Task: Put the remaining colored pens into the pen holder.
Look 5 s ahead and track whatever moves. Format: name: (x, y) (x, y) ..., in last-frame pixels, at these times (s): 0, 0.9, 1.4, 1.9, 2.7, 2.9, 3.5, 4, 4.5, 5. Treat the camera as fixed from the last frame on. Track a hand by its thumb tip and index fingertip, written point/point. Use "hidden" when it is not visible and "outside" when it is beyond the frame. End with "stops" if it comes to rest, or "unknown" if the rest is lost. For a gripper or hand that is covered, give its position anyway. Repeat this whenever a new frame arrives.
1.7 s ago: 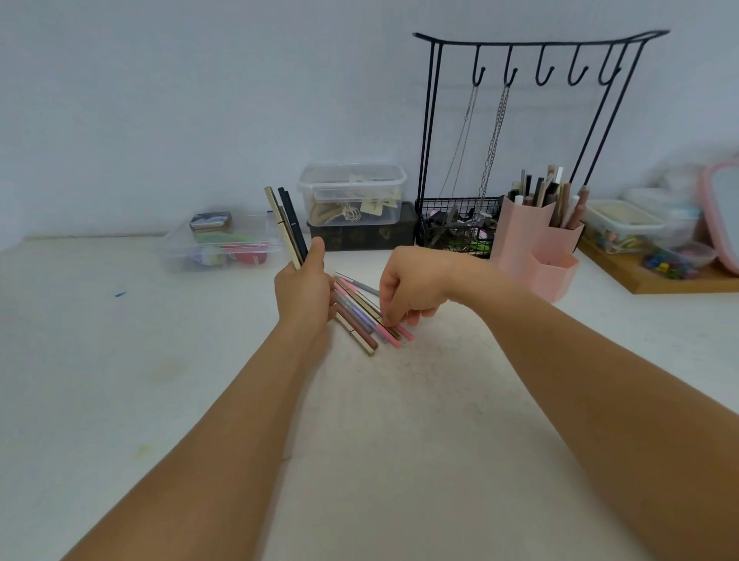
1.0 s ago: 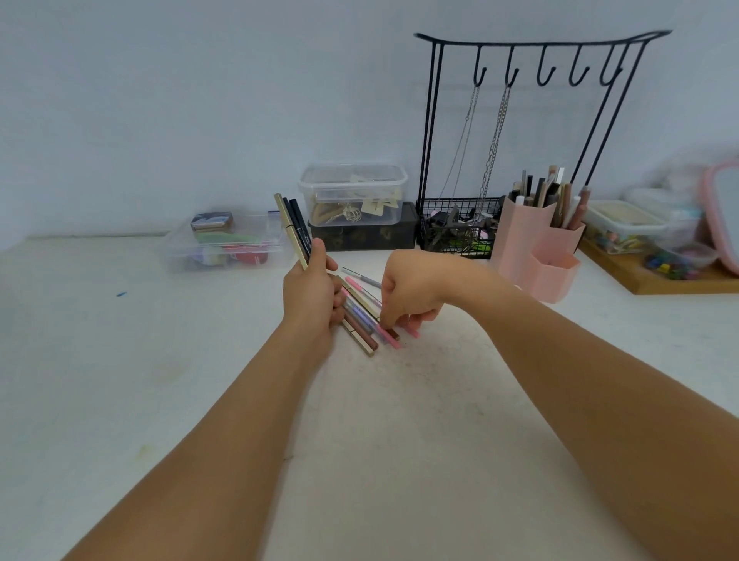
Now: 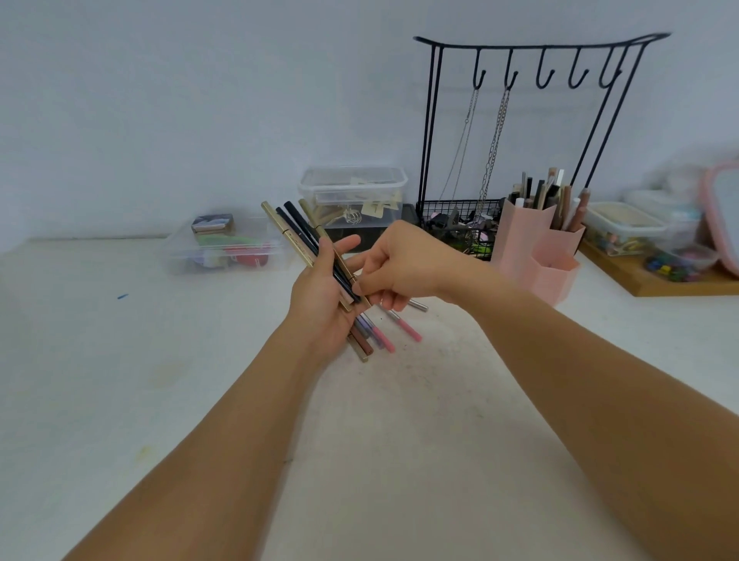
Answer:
bunch of colored pens: (309, 252) (316, 241) (308, 253) (315, 259) (293, 244) (293, 241) (305, 249) (311, 253) (285, 244) (293, 247)
bronze pen: (336, 253) (326, 237) (323, 254) hidden hidden hidden hidden hidden hidden hidden
pink and white pen: (388, 312) (389, 309) (366, 248) (342, 252) (301, 238) (298, 232) (304, 242) hidden hidden hidden
silver pen: (390, 295) (390, 295) (390, 295) (390, 295) (390, 295) (388, 296) (335, 239) (327, 245) (288, 237) (297, 240)
left hand: (321, 241)/(358, 244) (347, 237)/(341, 271) (333, 240)/(346, 267) (339, 237)/(366, 263) (331, 238)/(329, 275) (327, 244)/(326, 275) (335, 239)/(351, 266) (319, 227)/(361, 259) (321, 242)/(319, 273) (328, 253)/(326, 279)
right hand: (361, 289)/(373, 295) (383, 316)/(407, 316) (371, 262)/(378, 272) (347, 265)/(359, 276) (374, 286)/(388, 288) (389, 304)/(404, 299) (340, 259)/(341, 266) (340, 264)/(346, 267) (348, 279)/(363, 284) (371, 318)/(389, 318)

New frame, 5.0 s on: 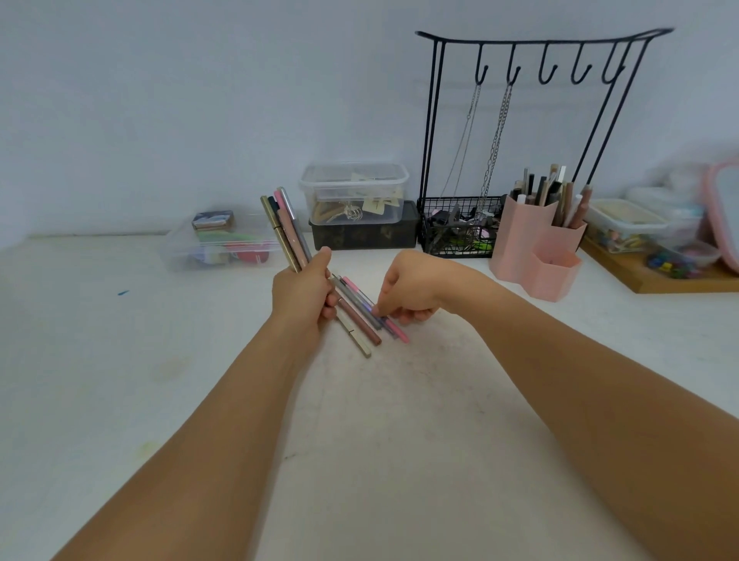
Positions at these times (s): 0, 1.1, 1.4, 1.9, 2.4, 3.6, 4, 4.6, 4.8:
bunch of colored pens: (294, 243) (333, 234) (333, 235) (301, 236) (306, 242) (280, 244) (282, 242) (320, 245) (317, 244)
pink and white pen: (376, 309) (347, 234) (347, 235) (307, 227) hidden hidden hidden hidden hidden
lavender pen: (368, 308) (368, 308) (368, 308) (372, 316) (374, 270) hidden hidden hidden hidden
gray pen: (356, 301) (356, 301) (356, 301) (356, 301) (356, 301) (356, 301) (363, 304) (338, 241) (327, 245)
left hand: (329, 250)/(328, 275) (358, 216)/(366, 273) (371, 230)/(364, 269) (341, 234)/(337, 257) (337, 241)/(339, 269) (313, 249)/(321, 258) (315, 230)/(322, 264) (345, 215)/(371, 269) (353, 237)/(365, 268)
right hand: (373, 314)/(391, 315) (349, 248)/(351, 258) (352, 250)/(351, 254) (382, 328)/(389, 321) (384, 289)/(393, 299) (352, 294)/(362, 294) (373, 312)/(386, 315) (346, 265)/(351, 270) (345, 276)/(350, 278)

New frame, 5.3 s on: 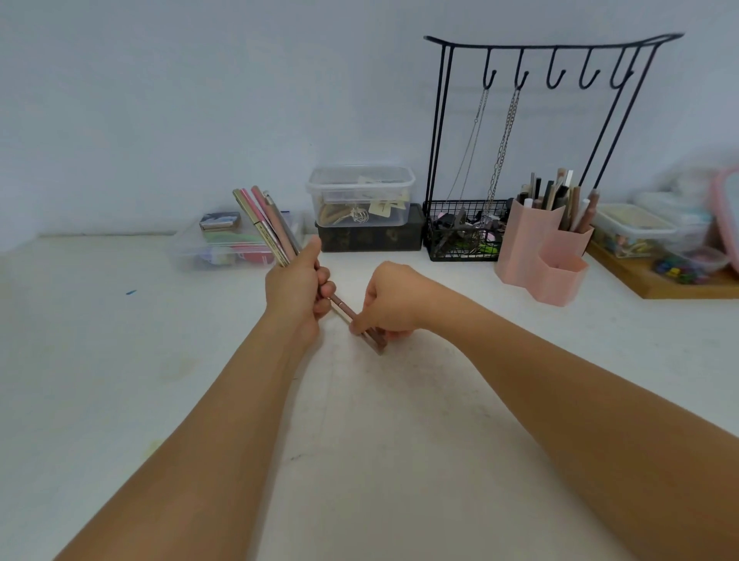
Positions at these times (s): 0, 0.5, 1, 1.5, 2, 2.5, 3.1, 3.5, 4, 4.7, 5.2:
bunch of colored pens: (281, 243) (319, 249) (348, 253) (316, 246) (314, 250) (348, 242) (393, 234) (430, 254) (569, 230) (537, 253) (494, 249)
rose brown pen: (358, 319) (389, 270) (364, 255) (325, 241) (324, 243) (359, 241) hidden hidden hidden hidden hidden
beige pen: (358, 327) (358, 327) (358, 327) (358, 327) (384, 305) (368, 231) hidden hidden hidden hidden hidden
pink pen holder: (543, 251) (543, 251) (543, 251) (543, 251) (543, 251) (543, 251) (543, 251) (543, 251) (545, 249) (440, 288) (436, 288)
left hand: (321, 240)/(315, 263) (359, 230)/(353, 270) (377, 228)/(386, 282) (361, 241)/(348, 266) (357, 242)/(344, 272) (409, 266)/(387, 275) (414, 299)/(406, 280) (376, 253)/(418, 264) (419, 268)/(439, 289) (437, 290)/(410, 251) (434, 293)/(409, 256)
right hand: (350, 329)/(375, 325) (382, 282)/(392, 291) (365, 267)/(375, 275) (375, 270)/(386, 283) (386, 315)/(397, 315) (365, 259)/(372, 265) (356, 211)/(368, 247) (397, 211)/(403, 255) (548, 233)/(557, 265) (490, 220)/(488, 244) (458, 222)/(455, 242)

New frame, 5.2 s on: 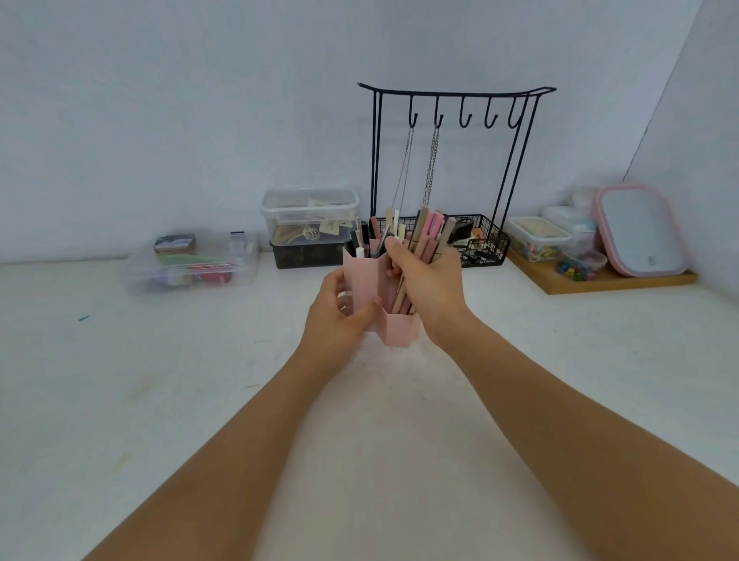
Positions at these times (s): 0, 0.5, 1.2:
bunch of colored pens: (420, 261) (423, 279) (423, 278)
right hand: (391, 240)/(389, 257) (395, 259)/(415, 240) (378, 321)/(385, 270)

